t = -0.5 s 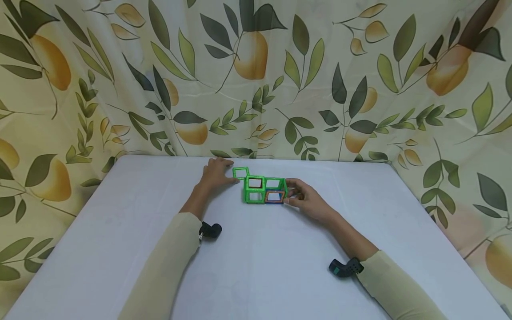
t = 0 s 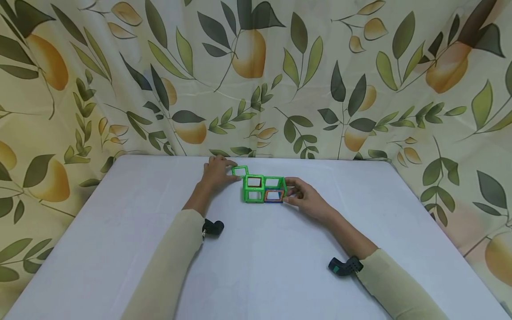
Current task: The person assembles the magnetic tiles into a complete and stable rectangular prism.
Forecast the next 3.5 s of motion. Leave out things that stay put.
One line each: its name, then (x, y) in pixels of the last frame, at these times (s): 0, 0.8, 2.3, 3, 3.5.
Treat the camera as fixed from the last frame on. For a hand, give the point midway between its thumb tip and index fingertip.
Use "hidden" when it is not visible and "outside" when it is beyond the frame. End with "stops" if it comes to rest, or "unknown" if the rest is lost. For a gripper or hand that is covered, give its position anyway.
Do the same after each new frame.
green square magnetic tile: (239, 172) (237, 167) (275, 171) (275, 180) (276, 183)
left hand: (248, 171) (246, 168) (281, 172) (283, 179) (283, 183)

